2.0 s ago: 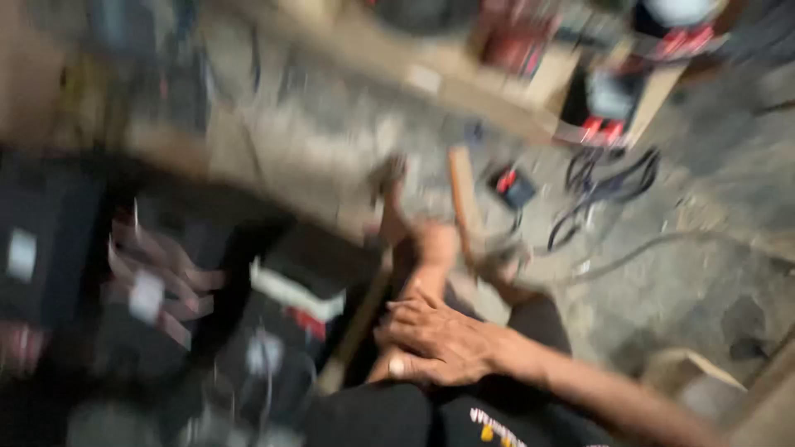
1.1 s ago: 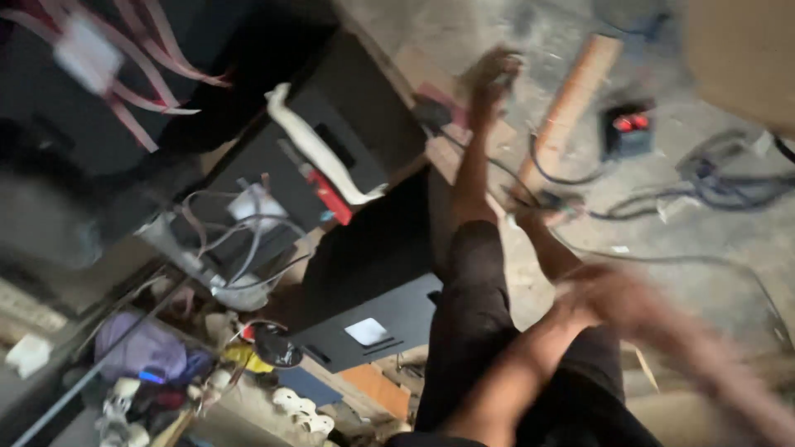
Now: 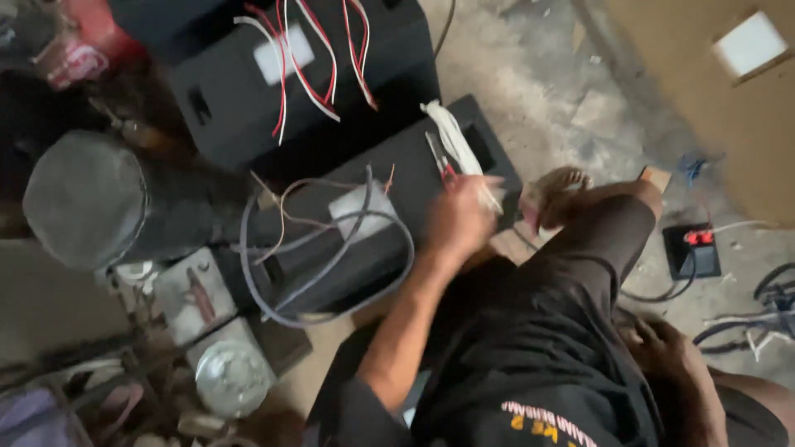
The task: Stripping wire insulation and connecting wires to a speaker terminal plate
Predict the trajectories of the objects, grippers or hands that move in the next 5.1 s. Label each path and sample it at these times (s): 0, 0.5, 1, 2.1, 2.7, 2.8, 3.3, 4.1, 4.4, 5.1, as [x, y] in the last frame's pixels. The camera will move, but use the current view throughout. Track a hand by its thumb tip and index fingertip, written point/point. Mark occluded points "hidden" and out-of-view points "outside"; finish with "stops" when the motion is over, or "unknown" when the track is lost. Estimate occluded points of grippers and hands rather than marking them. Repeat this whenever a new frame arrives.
thin copper speaker wire pair: [325, 225] [325, 225] [326, 234] outside outside outside outside outside outside outside
left hand: [495, 207]/[501, 186] [374, 186]/[373, 188] [374, 185]/[370, 185] outside outside outside outside outside outside outside
right hand: [637, 340]/[638, 325] [633, 319]/[637, 311] [640, 297]/[642, 292] outside outside outside outside outside outside [774, 413]/[774, 417]

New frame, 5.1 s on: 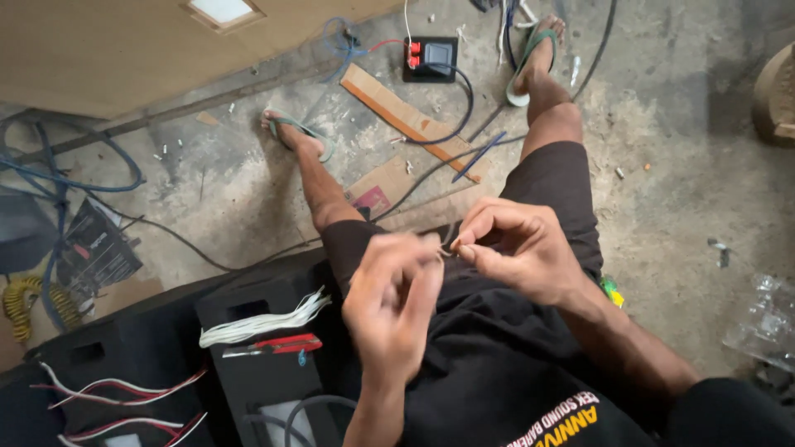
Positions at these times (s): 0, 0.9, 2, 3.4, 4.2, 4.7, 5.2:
thin copper speaker wire pair: [447, 250] [443, 253] [414, 260] [441, 244] [438, 248] [447, 262] [450, 232]
left hand: [433, 277]/[433, 257] [442, 303]/[425, 271] [439, 251]/[440, 251] [426, 253]/[452, 242] [448, 257]/[440, 222] [393, 232]/[406, 223] [435, 239]/[433, 226]
right hand: [456, 255]/[462, 254] [468, 265]/[466, 262] [443, 270]/[439, 233] [485, 235]/[485, 225] [449, 248]/[450, 244] [454, 233]/[456, 234] [527, 214]/[515, 143]

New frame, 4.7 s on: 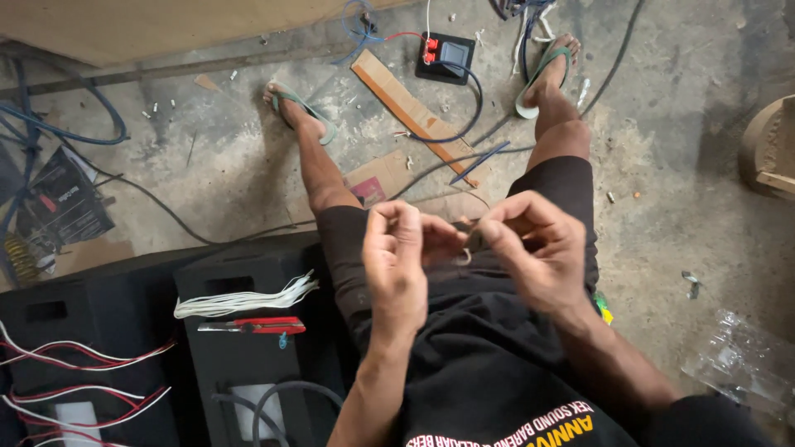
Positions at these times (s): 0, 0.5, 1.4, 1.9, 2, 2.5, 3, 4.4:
thin copper speaker wire pair: [465, 252] [471, 222] [479, 229] [478, 230] [475, 235] [468, 229] [466, 232] [496, 300]
left hand: [416, 214]/[427, 208] [453, 228]/[452, 215] [478, 231]/[475, 232] [473, 233]/[471, 221] [476, 236]/[470, 224] [479, 232]/[472, 219] [476, 234]/[469, 228] [502, 298]/[502, 306]
right hand: [476, 224]/[476, 225] [558, 211]/[551, 140] [520, 229]/[505, 140] [485, 261]/[482, 255] [485, 258]/[481, 251] [477, 257]/[473, 251] [475, 267]/[470, 262] [513, 280]/[515, 281]

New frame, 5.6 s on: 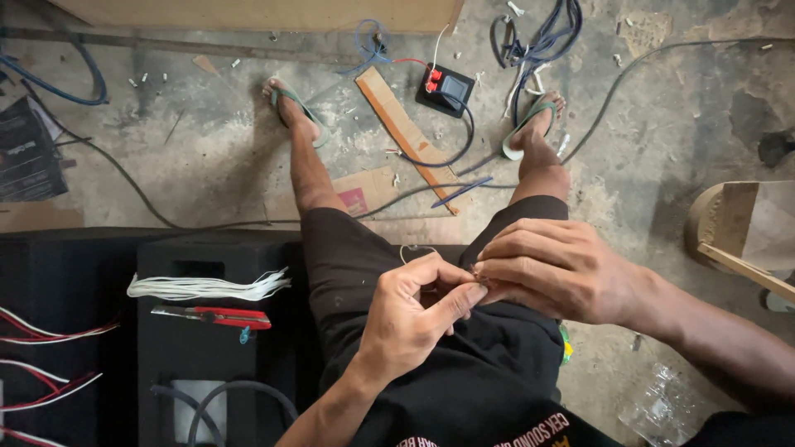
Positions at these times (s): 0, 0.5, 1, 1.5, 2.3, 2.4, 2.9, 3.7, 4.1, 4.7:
thin copper speaker wire pair: [447, 273] [447, 274] [440, 247] [444, 256] [452, 254] [450, 253] [441, 264] [421, 280] [427, 279] [408, 291]
left hand: [477, 294]/[474, 296] [476, 291]/[476, 294] [467, 277]/[462, 275] [471, 286]/[469, 284] [463, 277]/[461, 274] [466, 281]/[465, 278] [476, 318]/[477, 320] [478, 368]/[481, 370] [483, 379]/[489, 381] [469, 387]/[480, 387]
right hand: [486, 295]/[483, 270] [488, 285]/[485, 272] [516, 263]/[501, 264] [487, 279]/[483, 263] [494, 284]/[488, 252] [490, 279]/[487, 255] [524, 290]/[519, 294] [512, 362]/[495, 357] [510, 369]/[496, 366] [494, 374]/[491, 381]

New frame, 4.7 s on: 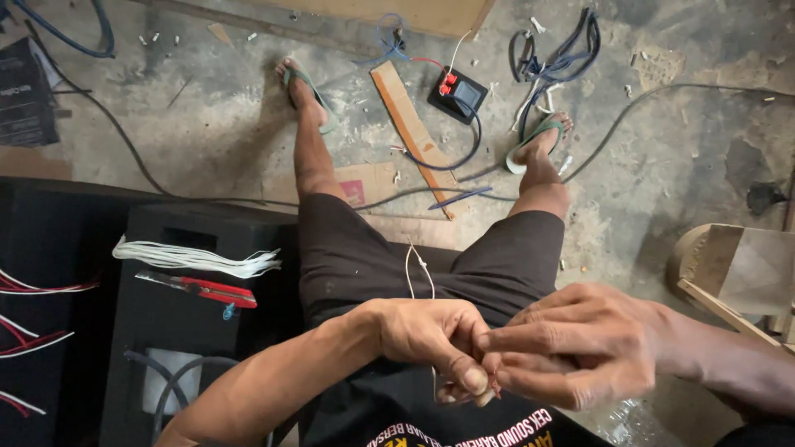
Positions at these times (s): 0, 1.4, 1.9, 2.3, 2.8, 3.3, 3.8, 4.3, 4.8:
thin copper speaker wire pair: [425, 283] [430, 266] [432, 277] [433, 278] [433, 275] [437, 278] [431, 274] [432, 263] [422, 238]
left hand: [474, 386]/[483, 387] [478, 361]/[464, 361] [486, 339]/[480, 335] [487, 354]/[477, 357] [492, 337]/[479, 332] [484, 341]/[477, 336] [473, 338]/[467, 332] [472, 320]/[466, 313] [461, 251]/[467, 236]
right hand: [505, 374]/[503, 380] [511, 352]/[512, 350] [539, 315]/[522, 289] [525, 351]/[506, 335] [511, 336]/[519, 339] [533, 324]/[512, 297] [511, 336]/[492, 317] [498, 320]/[498, 315] [485, 265]/[488, 273]

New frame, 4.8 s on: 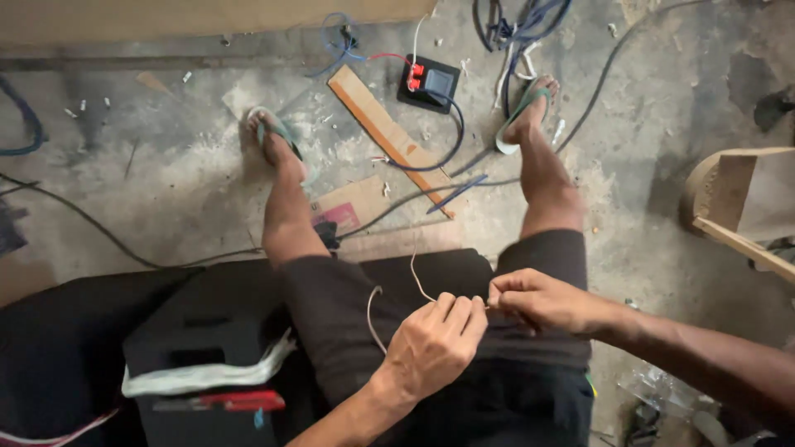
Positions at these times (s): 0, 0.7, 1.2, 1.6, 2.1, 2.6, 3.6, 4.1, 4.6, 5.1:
thin copper speaker wire pair: [425, 296] [350, 228] [342, 260] [347, 279] [335, 253] [269, 422] outside outside outside outside
black speaker terminal plate with red clips and leads: [429, 84] [429, 84] [429, 84] [429, 84] [419, 121] [620, 433] outside outside outside outside
left hand: [473, 316]/[477, 298] [284, 83]/[284, 100] [254, 115]/[250, 122] [253, 125]/[249, 130] [242, 143]/[258, 142] [176, 446]/[178, 435] outside outside outside [394, 423]/[381, 379]
right hand: [499, 304]/[504, 314] [396, 200]/[404, 197] [435, 146]/[438, 149] [446, 80]/[459, 76] [444, 119]/[439, 130] [711, 437]/[705, 441] outside outside outside [455, 369]/[455, 395]

